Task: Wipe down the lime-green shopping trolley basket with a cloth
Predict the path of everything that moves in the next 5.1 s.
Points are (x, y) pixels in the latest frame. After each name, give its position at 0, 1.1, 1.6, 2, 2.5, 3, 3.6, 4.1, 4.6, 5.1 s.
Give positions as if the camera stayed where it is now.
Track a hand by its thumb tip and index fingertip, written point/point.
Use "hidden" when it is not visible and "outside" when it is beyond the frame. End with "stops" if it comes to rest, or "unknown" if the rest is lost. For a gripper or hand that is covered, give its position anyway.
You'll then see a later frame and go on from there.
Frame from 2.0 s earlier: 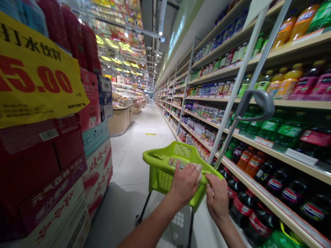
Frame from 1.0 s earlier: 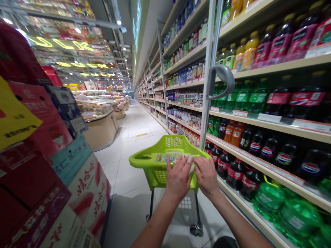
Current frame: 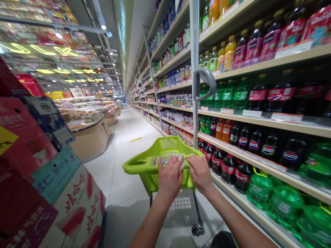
lime-green shopping trolley: (165, 167) (168, 168) (169, 169) (162, 170) (166, 175) (168, 176) (180, 177) hidden hidden hidden
off-white cleaning cloth: (182, 163) (160, 168) (167, 182) (183, 173) (181, 168) (176, 169) (155, 180) (137, 187) (129, 184) (135, 189)
left hand: (175, 169)/(179, 161) (158, 177)/(163, 168) (159, 181)/(166, 172) (176, 182)/(182, 172) (174, 178)/(179, 169) (173, 176)/(176, 167) (153, 187)/(157, 178) (138, 195)/(142, 188) (132, 189)/(134, 182) (139, 193)/(141, 186)
right hand: (191, 166)/(186, 160) (202, 158)/(199, 151) (191, 169)/(184, 165) (190, 176)/(186, 173) (204, 168)/(202, 167) (199, 169)/(196, 167) (193, 171)/(191, 167) unknown

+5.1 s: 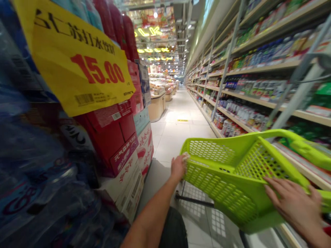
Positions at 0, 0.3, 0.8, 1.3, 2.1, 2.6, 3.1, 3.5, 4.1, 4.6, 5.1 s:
lime-green shopping trolley: hidden (239, 173) (227, 167) (223, 163) (227, 166) (228, 168) (228, 168) (228, 168) (231, 169) (232, 167) (232, 166)
off-white cleaning cloth: (185, 158) (227, 177) (261, 168) (258, 165) (310, 169) (294, 166) (283, 168) (270, 170) (226, 168) (203, 188) (214, 192)
left hand: (187, 162)/(190, 158) (219, 165)/(223, 165) (218, 161)/(219, 157) (199, 166)/(201, 157) (203, 173)/(207, 162) (201, 177)/(208, 164) (194, 173)/(198, 161) (192, 173)/(198, 162) (181, 172)/(187, 160) (182, 172)/(189, 161) (191, 174)/(200, 162)

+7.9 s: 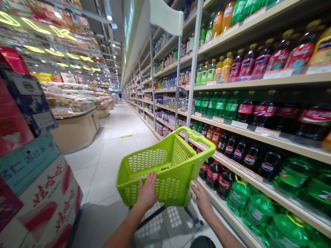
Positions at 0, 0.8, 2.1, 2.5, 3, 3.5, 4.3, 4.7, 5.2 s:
off-white cleaning cloth: (192, 191) (164, 185) (138, 202) (145, 193) (137, 212) (146, 199) (161, 179) (170, 169) (179, 179)
left hand: (152, 193)/(156, 173) (140, 197)/(141, 180) (114, 206)/(124, 186) (134, 195)/(137, 177) (142, 199)/(143, 201) (125, 199)/(131, 181) (141, 194)/(147, 176) stops
right hand: (196, 189)/(190, 182) (166, 190)/(158, 182) (134, 211)/(132, 210) (147, 189)/(141, 184) (143, 215)/(137, 200) (142, 205)/(139, 205) (162, 189)/(156, 187) (172, 183)/(165, 179) (183, 182)/(176, 180)

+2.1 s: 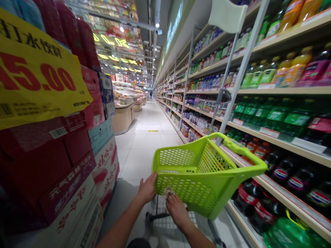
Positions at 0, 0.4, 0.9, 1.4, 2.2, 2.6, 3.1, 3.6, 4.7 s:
off-white cleaning cloth: (168, 193) (178, 187) (170, 202) (176, 193) (193, 179) (204, 173) (213, 186) (222, 192) (243, 162)
left hand: (151, 188)/(158, 174) (168, 186)/(170, 170) (175, 192)/(176, 194) (159, 186)/(164, 172) (173, 187)/(178, 171) (172, 187)/(178, 171) (170, 186)/(177, 171) (170, 187)/(177, 171) (163, 187)/(168, 171)
right hand: (164, 199)/(162, 198) (181, 184)/(176, 178) (175, 207)/(171, 191) (172, 197)/(169, 196) (193, 189)/(187, 185) (205, 187)/(197, 181) (218, 190)/(209, 185) (230, 194)/(221, 187) (244, 175)/(233, 166)

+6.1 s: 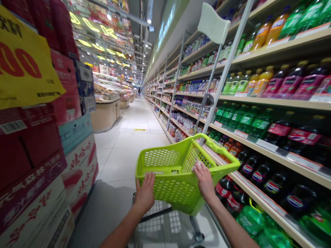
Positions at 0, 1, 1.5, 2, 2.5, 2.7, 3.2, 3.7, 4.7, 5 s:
lime-green shopping trolley: (180, 176) (182, 175) (184, 175) (185, 175) (183, 171) (179, 169) (171, 166) (169, 164) stops
off-white cleaning cloth: (198, 165) (177, 169) (170, 177) (160, 178) (149, 180) (158, 185) (151, 182) (150, 180) (164, 187) (147, 179)
left hand: (149, 194)/(154, 174) (146, 190)/(149, 172) (166, 178)/(170, 172) (155, 178)/(160, 173) (147, 181)/(152, 179) (154, 186)/(160, 181) (149, 184)/(154, 178) (147, 181)/(153, 175) (159, 185)/(165, 180) (149, 180)/(154, 175)
right hand: (196, 175)/(187, 169) (180, 179)/(172, 170) (184, 187)/(178, 170) (185, 185)/(179, 172) (189, 183)/(181, 170) (184, 184)/(177, 170) (171, 196)/(165, 184) (176, 191)/(172, 181) (177, 196)/(173, 179) (179, 197)/(175, 179)

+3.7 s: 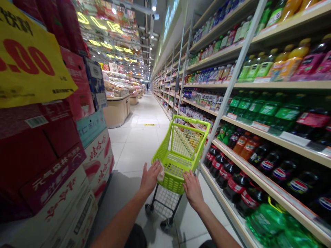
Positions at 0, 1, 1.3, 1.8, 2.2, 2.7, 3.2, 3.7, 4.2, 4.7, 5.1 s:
off-white cleaning cloth: (160, 172) (174, 179) (157, 171) (159, 169) (160, 169) (165, 173) (183, 183) (185, 192) (186, 193) (180, 185) (185, 188)
left hand: (157, 172)/(164, 167) (169, 177)/(175, 173) (160, 172)/(164, 167) (160, 170)/(164, 166) (163, 171)/(167, 167) (166, 174)/(170, 170) (176, 180)/(181, 176) (178, 185)/(183, 181) (180, 188)/(185, 185) (174, 182)/(180, 177) (177, 182)/(183, 178)
right hand: (186, 184)/(182, 174) (188, 189)/(183, 172) (190, 190)/(185, 172) (191, 191)/(187, 173) (194, 193)/(189, 175) (194, 192)/(191, 174) (194, 191)/(191, 174) (196, 192)/(193, 174) stops

